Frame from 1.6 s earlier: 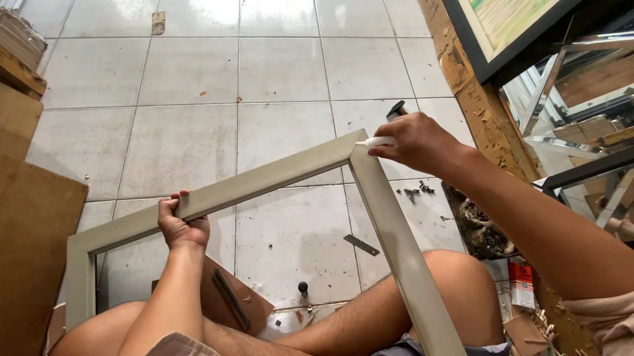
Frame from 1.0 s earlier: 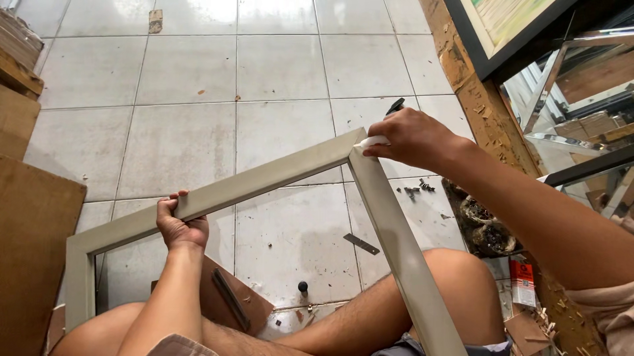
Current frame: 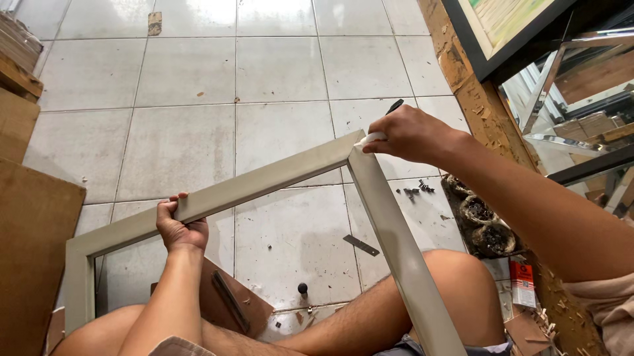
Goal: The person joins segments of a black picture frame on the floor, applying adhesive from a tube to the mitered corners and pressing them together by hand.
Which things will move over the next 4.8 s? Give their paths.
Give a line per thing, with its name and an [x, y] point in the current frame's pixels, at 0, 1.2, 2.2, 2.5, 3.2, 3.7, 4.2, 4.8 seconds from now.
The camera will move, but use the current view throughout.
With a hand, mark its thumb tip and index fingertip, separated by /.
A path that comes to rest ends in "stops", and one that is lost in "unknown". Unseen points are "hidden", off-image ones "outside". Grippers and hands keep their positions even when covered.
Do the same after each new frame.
small white glue bottle: [374, 138] [379, 134] [375, 139] [376, 139] [383, 127] [395, 115] [391, 169] [389, 173]
left hand: [177, 203]/[167, 206] [214, 186]/[216, 192] [216, 186]/[216, 194] [216, 187]/[216, 194] [217, 187]/[217, 194] [217, 186]/[217, 194] [192, 189]/[216, 202] [170, 210]/[188, 237]
right hand: [368, 147]/[368, 139] [373, 141]/[376, 136] [368, 147]/[372, 145] [367, 147]/[373, 146] [375, 134]/[380, 131] [387, 118]/[391, 119] [389, 173]/[388, 163] [375, 227]/[362, 239]

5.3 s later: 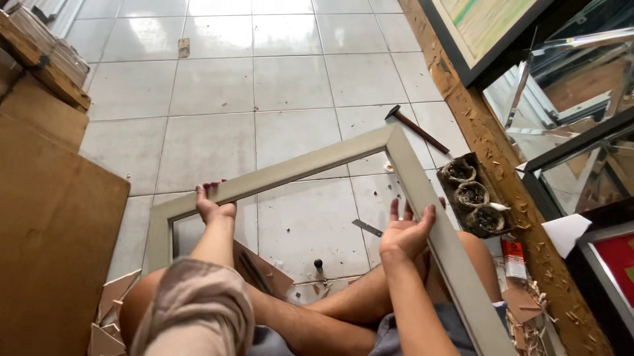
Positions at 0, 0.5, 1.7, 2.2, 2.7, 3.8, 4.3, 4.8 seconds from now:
black picture frame with gray back: [302, 166] [299, 177] [290, 196] [283, 206] [285, 211] [278, 195] [287, 174] [267, 124]
left hand: [198, 185]/[205, 186] [202, 194]/[207, 196] [141, 161]/[162, 161] [119, 169]/[144, 160] [139, 179]/[157, 189] [214, 160]/[220, 156] [159, 155]/[194, 158] [84, 124]/[117, 119]
right hand: [436, 203]/[434, 203] [437, 193]/[441, 202] [443, 115]/[448, 119] [394, 116]/[392, 120] [379, 134]/[380, 142] [349, 134]/[341, 138] [343, 119]/[336, 117] [349, 82]/[344, 89]

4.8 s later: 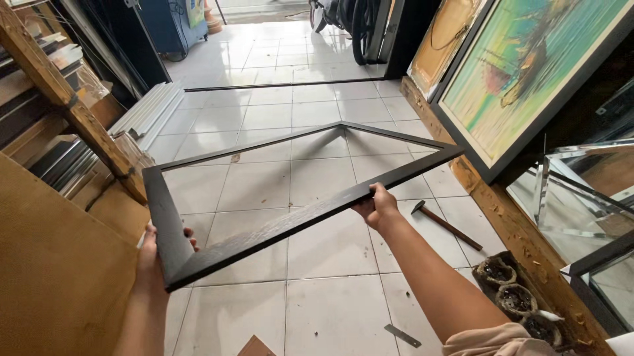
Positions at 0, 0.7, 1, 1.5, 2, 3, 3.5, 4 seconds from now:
black picture frame with gray back: [297, 221] [299, 201] [300, 202] [310, 198] [283, 189] [310, 276] [315, 249] [306, 252]
left hand: [152, 224]/[178, 219] [193, 236]/[193, 230] [264, 204]/[263, 216] [246, 198]/[251, 207] [308, 190]/[296, 192] [242, 218]/[244, 219] [265, 261]/[270, 253] [264, 268]/[263, 267]
right hand: [370, 184]/[366, 188] [338, 181]/[339, 188] [336, 185]/[340, 191] [434, 176]/[435, 184] [334, 235]/[342, 210] [373, 234]/[373, 233] [328, 241]/[330, 239] [391, 234]/[383, 238]

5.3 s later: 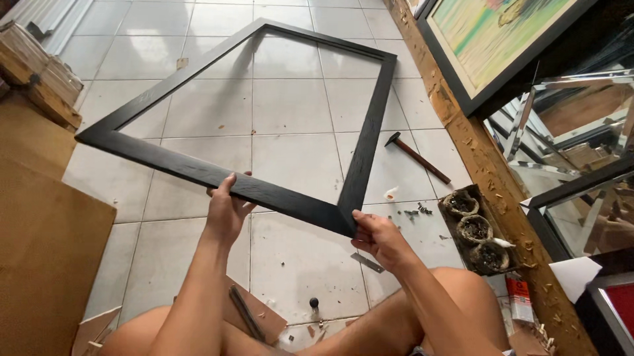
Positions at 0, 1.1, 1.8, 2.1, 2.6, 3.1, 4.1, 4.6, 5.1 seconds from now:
black picture frame with gray back: [272, 197] [267, 233] [272, 236] [282, 239] [295, 251] [295, 245] [287, 246] [285, 257] [284, 259]
left hand: [234, 176]/[220, 180] [203, 188]/[178, 188] [199, 193]/[192, 196] [198, 184]/[197, 188] [197, 167]/[208, 170] [251, 153]/[239, 158] [260, 163]/[252, 143] [267, 167]/[258, 143] [267, 168]/[256, 140]
right hand: [354, 215]/[355, 222] [341, 157]/[326, 161] [329, 156]/[328, 162] [336, 152]/[334, 160] [374, 145]/[373, 151] [396, 222]/[405, 212] [320, 296]/[325, 297] [304, 284]/[314, 286] [304, 286]/[315, 286]

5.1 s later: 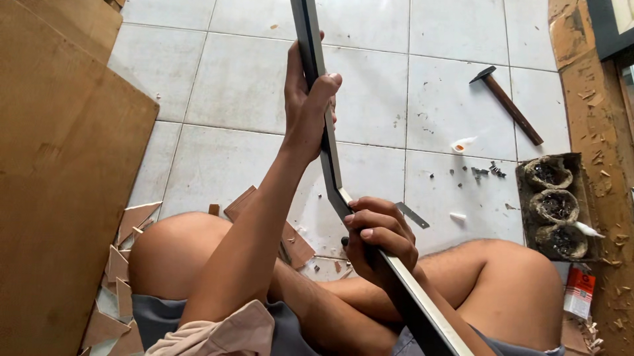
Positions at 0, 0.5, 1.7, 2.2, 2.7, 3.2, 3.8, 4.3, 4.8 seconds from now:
black picture frame with gray back: [337, 198] [337, 202] [338, 207] [337, 213] [337, 211] [337, 213] [339, 211] [338, 205] [336, 204]
small white glue bottle: [462, 145] [462, 145] [462, 145] [462, 145] [462, 145] [462, 145] [462, 145] [462, 145] [451, 124]
left hand: [335, 78]/[326, 36] [342, 86]/[330, 43] [341, 92]/[331, 62] [343, 95]/[328, 93] [339, 92]/[329, 75] [339, 90]/[328, 58] [340, 94]/[327, 83] [335, 85]/[327, 57] [335, 83]/[324, 46]
right hand: [355, 233]/[370, 238] [339, 218]/[359, 196] [335, 176]/[353, 175] [319, 207]/[339, 201] [323, 218]/[346, 187] [325, 212]/[341, 187] [321, 216]/[347, 185] [469, 159]/[485, 150] [443, 120]/[444, 126]

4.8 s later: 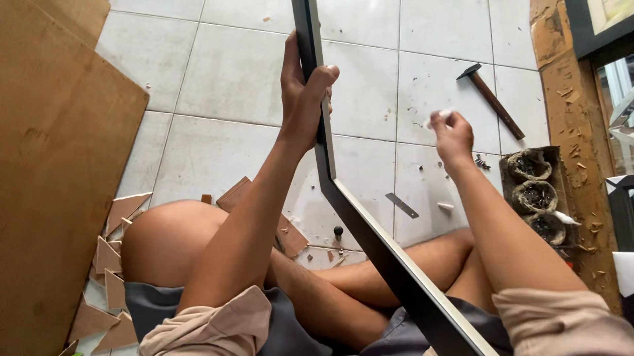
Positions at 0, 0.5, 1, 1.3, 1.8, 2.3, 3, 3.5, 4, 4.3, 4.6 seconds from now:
small white glue bottle: [440, 118] [383, 165] [368, 172] [366, 172] [363, 171] [362, 170] [360, 171] [412, 157] [423, 168] stops
right hand: [433, 114]/[433, 119] [373, 178]/[375, 174] [359, 187]/[359, 178] [358, 188]/[360, 177] [353, 185]/[367, 183] [353, 184]/[369, 181] [354, 184]/[365, 183] [413, 157]/[412, 151] [421, 170]/[423, 163] [420, 171]/[422, 163] [417, 174]/[422, 163]

